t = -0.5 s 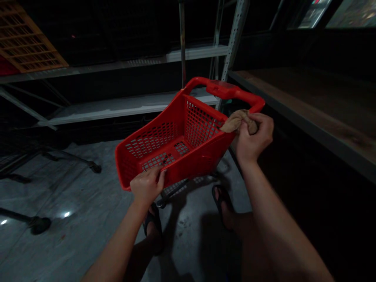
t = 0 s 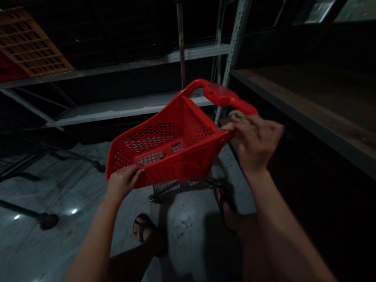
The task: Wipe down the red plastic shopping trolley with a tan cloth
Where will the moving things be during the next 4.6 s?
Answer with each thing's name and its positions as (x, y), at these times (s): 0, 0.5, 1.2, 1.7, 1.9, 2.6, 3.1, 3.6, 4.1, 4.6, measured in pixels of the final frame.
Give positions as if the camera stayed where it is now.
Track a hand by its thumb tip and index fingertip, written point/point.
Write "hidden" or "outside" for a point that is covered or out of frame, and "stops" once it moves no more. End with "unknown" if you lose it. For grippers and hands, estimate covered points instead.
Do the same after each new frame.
red plastic shopping trolley: (177, 143) (164, 138) (160, 138) (159, 141) (151, 140) (151, 166) (145, 188) (142, 194) (150, 172) (151, 189)
tan cloth: (236, 121) (200, 137) (196, 145) (179, 159) (162, 154) (151, 177) (212, 150) (158, 180) (114, 211) (197, 171)
left hand: (141, 169)/(141, 171) (175, 153)/(177, 144) (166, 151)/(166, 157) (144, 153)/(151, 161) (156, 162)/(160, 160) (123, 181)/(131, 192) (103, 211)/(121, 216) (89, 224)/(106, 231) (112, 199)/(119, 204) (87, 211)/(97, 223)
right hand: (237, 130)/(229, 124) (196, 157)/(182, 151) (213, 146)/(200, 142) (192, 169)/(173, 168) (166, 177)/(152, 169) (165, 189)/(149, 186) (211, 153)/(197, 152) (167, 184)/(156, 177) (127, 232)/(105, 222) (202, 190)/(181, 180)

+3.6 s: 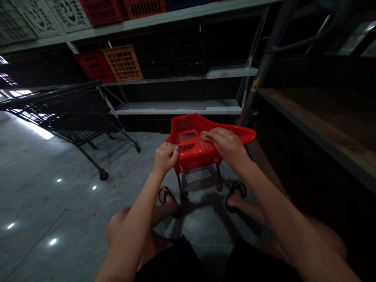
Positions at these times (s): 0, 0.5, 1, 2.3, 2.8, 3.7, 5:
red plastic shopping trolley: (197, 141) (200, 134) (200, 142) (192, 145) (194, 145) (190, 145) (196, 147)
tan cloth: (206, 136) (189, 142) (226, 134) (207, 150) (226, 145) (221, 143) (226, 105)
left hand: (176, 146)/(176, 156) (182, 142)/(180, 149) (174, 142)/(172, 153) (186, 140)/(184, 137) (183, 140)/(182, 137) (165, 137)/(168, 136) (195, 160)/(188, 170)
right hand: (211, 138)/(204, 136) (193, 151)/(183, 146) (227, 144)/(217, 138) (210, 155)/(205, 145) (233, 145)/(228, 138) (227, 145)/(219, 144) (231, 75)/(215, 73)

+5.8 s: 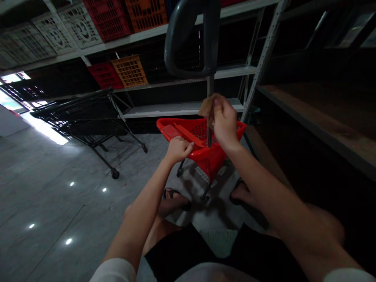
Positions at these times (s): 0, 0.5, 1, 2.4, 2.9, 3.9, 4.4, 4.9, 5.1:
red plastic shopping trolley: (203, 143) (201, 135) (208, 138) (204, 134) (198, 139) (192, 138) (189, 143) stops
tan cloth: (209, 107) (206, 139) (212, 149) (209, 156) (216, 153) (184, 143) (169, 132) (178, 140) (175, 134)
left hand: (193, 143)/(187, 153) (193, 141)/(186, 152) (190, 145)/(183, 156) (194, 148)/(185, 158) (197, 153)/(190, 163) (184, 157)/(186, 160) (180, 154)/(181, 162) (176, 152)/(179, 160) (174, 150)/(178, 159)
right hand: (211, 107)/(205, 100) (206, 143)/(210, 128) (213, 155)/(217, 144) (195, 166)/(187, 156) (220, 163)/(214, 152) (189, 152)/(182, 146) (171, 136)/(165, 138) (181, 145)/(179, 146) (174, 139)/(171, 139)

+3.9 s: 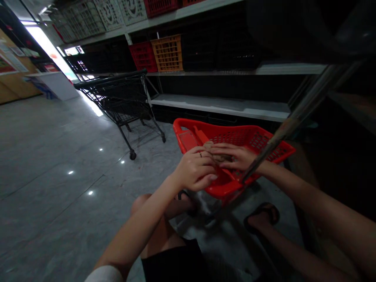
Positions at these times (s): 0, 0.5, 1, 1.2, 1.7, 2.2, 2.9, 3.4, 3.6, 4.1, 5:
red plastic shopping trolley: (232, 153) (225, 157) (227, 159) (228, 157) (217, 156) (220, 156) (224, 152) (224, 152) (223, 159) (223, 162) (227, 178)
tan cloth: (214, 150) (197, 131) (207, 145) (203, 135) (204, 138) (199, 129) (246, 153) (247, 163) (237, 172) (272, 191) (228, 137)
left hand: (216, 175)/(214, 176) (210, 169)/(207, 176) (206, 166)/(205, 174) (205, 163)/(204, 171) (200, 153)/(198, 163) (204, 158)/(199, 166) (192, 148)/(188, 157) (242, 188)/(240, 178) (223, 181)/(215, 178) (216, 181)/(205, 180) (196, 147)/(190, 155)
right hand: (217, 164)/(209, 154) (198, 137)/(191, 138) (209, 153)/(205, 153) (201, 141)/(197, 140) (205, 146)/(203, 145) (198, 133)/(195, 131) (248, 155)/(245, 155) (246, 164)/(240, 164) (240, 176)/(232, 176) (267, 192)/(261, 191) (230, 141)/(234, 134)

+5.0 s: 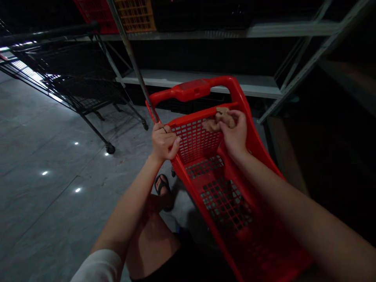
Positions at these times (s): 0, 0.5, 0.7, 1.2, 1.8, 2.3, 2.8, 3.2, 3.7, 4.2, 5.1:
red plastic shopping trolley: (220, 172) (215, 157) (210, 154) (211, 153) (214, 158) (207, 155) (195, 154) (193, 154) stops
tan cloth: (219, 119) (182, 139) (188, 134) (178, 134) (181, 147) (189, 142) (182, 121) (177, 143) (175, 146) (203, 111) (189, 120)
left hand: (180, 138)/(173, 147) (177, 139)/(174, 148) (178, 140)/(174, 148) (177, 139)/(175, 147) (202, 185)/(189, 181) (183, 166)/(180, 172) (170, 153)/(164, 164) (170, 154)/(163, 165) (171, 159)/(165, 169) stops
right hand: (221, 124)/(225, 115) (185, 143)/(181, 139) (190, 138)/(186, 134) (178, 144)/(173, 139) (185, 151)/(179, 150) (191, 145)/(188, 147) (183, 126)/(178, 125) (182, 142)/(178, 141) (174, 152)/(172, 153) (202, 113)/(198, 108) (189, 128)/(190, 121)

